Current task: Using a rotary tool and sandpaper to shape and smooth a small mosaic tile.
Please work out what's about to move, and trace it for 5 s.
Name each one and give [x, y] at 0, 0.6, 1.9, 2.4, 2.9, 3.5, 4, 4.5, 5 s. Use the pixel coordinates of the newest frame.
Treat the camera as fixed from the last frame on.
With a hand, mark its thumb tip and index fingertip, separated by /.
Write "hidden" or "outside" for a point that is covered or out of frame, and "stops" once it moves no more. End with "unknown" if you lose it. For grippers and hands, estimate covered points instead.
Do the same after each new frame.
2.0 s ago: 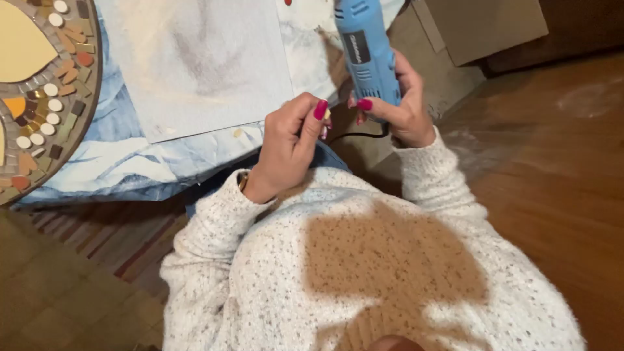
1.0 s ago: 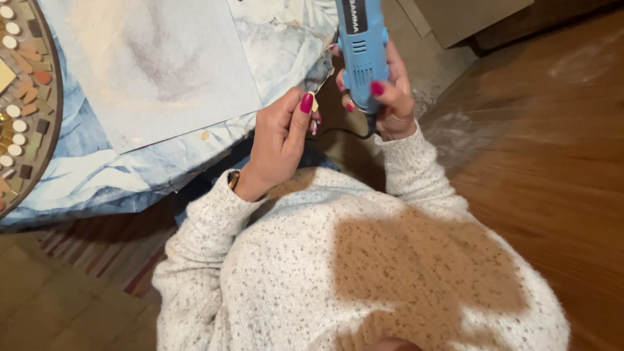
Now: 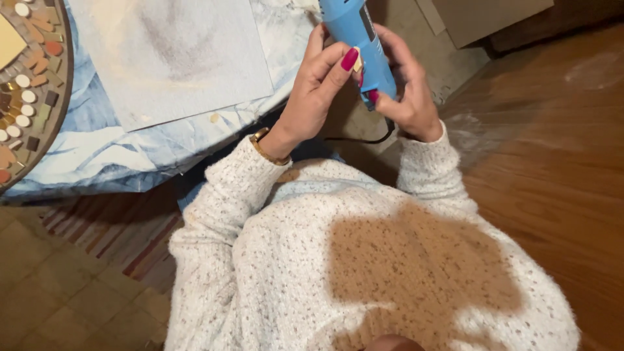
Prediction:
blue corded rotary tool: [359, 41] [357, 41] [348, 45] [336, 49] [331, 47] [346, 45] [439, 53] [399, 89] [386, 91]
small cream mosaic tile: [357, 61] [358, 64] [317, 58] [321, 75] [316, 76] [347, 88] [371, 71] [366, 63] [371, 75]
left hand: [354, 63]/[362, 82] [355, 66]/[363, 84] [314, 59]/[323, 71] [318, 69]/[322, 91] [313, 72]/[318, 92] [342, 86]/[349, 104] [369, 70]/[371, 78] [363, 62]/[358, 74] [367, 75]/[363, 82]
right hand: [375, 98]/[371, 29] [369, 103]/[370, 34] [358, 122]/[360, 87] [363, 100]/[360, 88] [359, 105]/[354, 80] [338, 105]/[348, 78] [412, 81]/[420, 55] [379, 100]/[400, 67] [366, 101]/[384, 76]

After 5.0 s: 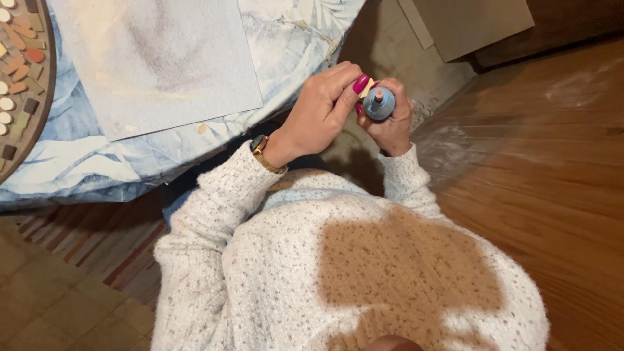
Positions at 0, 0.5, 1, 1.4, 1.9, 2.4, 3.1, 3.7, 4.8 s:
small cream mosaic tile: [367, 87] [366, 90] [366, 91] [368, 91] [376, 87] [382, 89] [381, 91] stops
left hand: [362, 87]/[358, 94] [362, 87]/[357, 100] [361, 88]/[357, 102] [363, 91]/[359, 102] [370, 86]/[366, 95] [379, 88]/[372, 97] [378, 90]/[370, 100] [376, 90]/[367, 101] [372, 92]/[365, 104]

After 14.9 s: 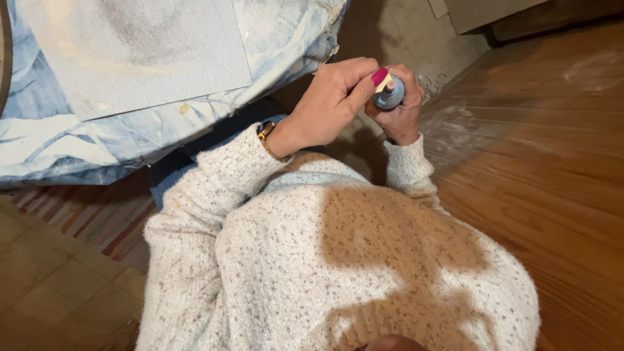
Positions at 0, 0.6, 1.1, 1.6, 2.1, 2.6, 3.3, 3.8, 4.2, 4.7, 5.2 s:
right hand: [366, 96]/[384, 73] [365, 97]/[385, 72] [359, 98]/[382, 72] [357, 98]/[381, 73] [357, 98]/[381, 73] [357, 100]/[380, 75] [356, 103]/[376, 78] [353, 105]/[375, 77] stops

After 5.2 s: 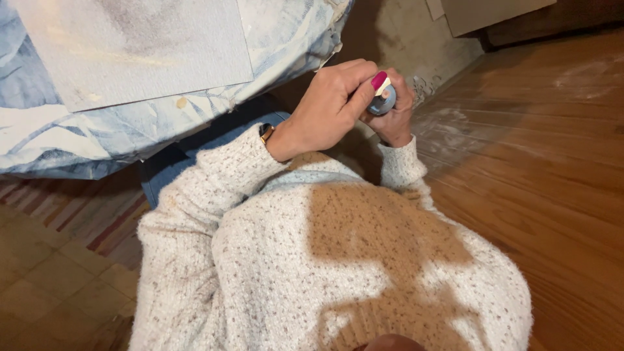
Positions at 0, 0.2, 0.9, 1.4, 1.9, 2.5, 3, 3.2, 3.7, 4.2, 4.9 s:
left hand: [377, 82]/[365, 98] [377, 85]/[366, 99] [377, 83]/[366, 100] [374, 83]/[365, 99] [375, 82]/[363, 99] [374, 85]/[366, 99] [376, 83]/[365, 100] [377, 82]/[365, 99] [368, 83]/[368, 85] [374, 87]/[370, 95] [375, 92]/[375, 97]

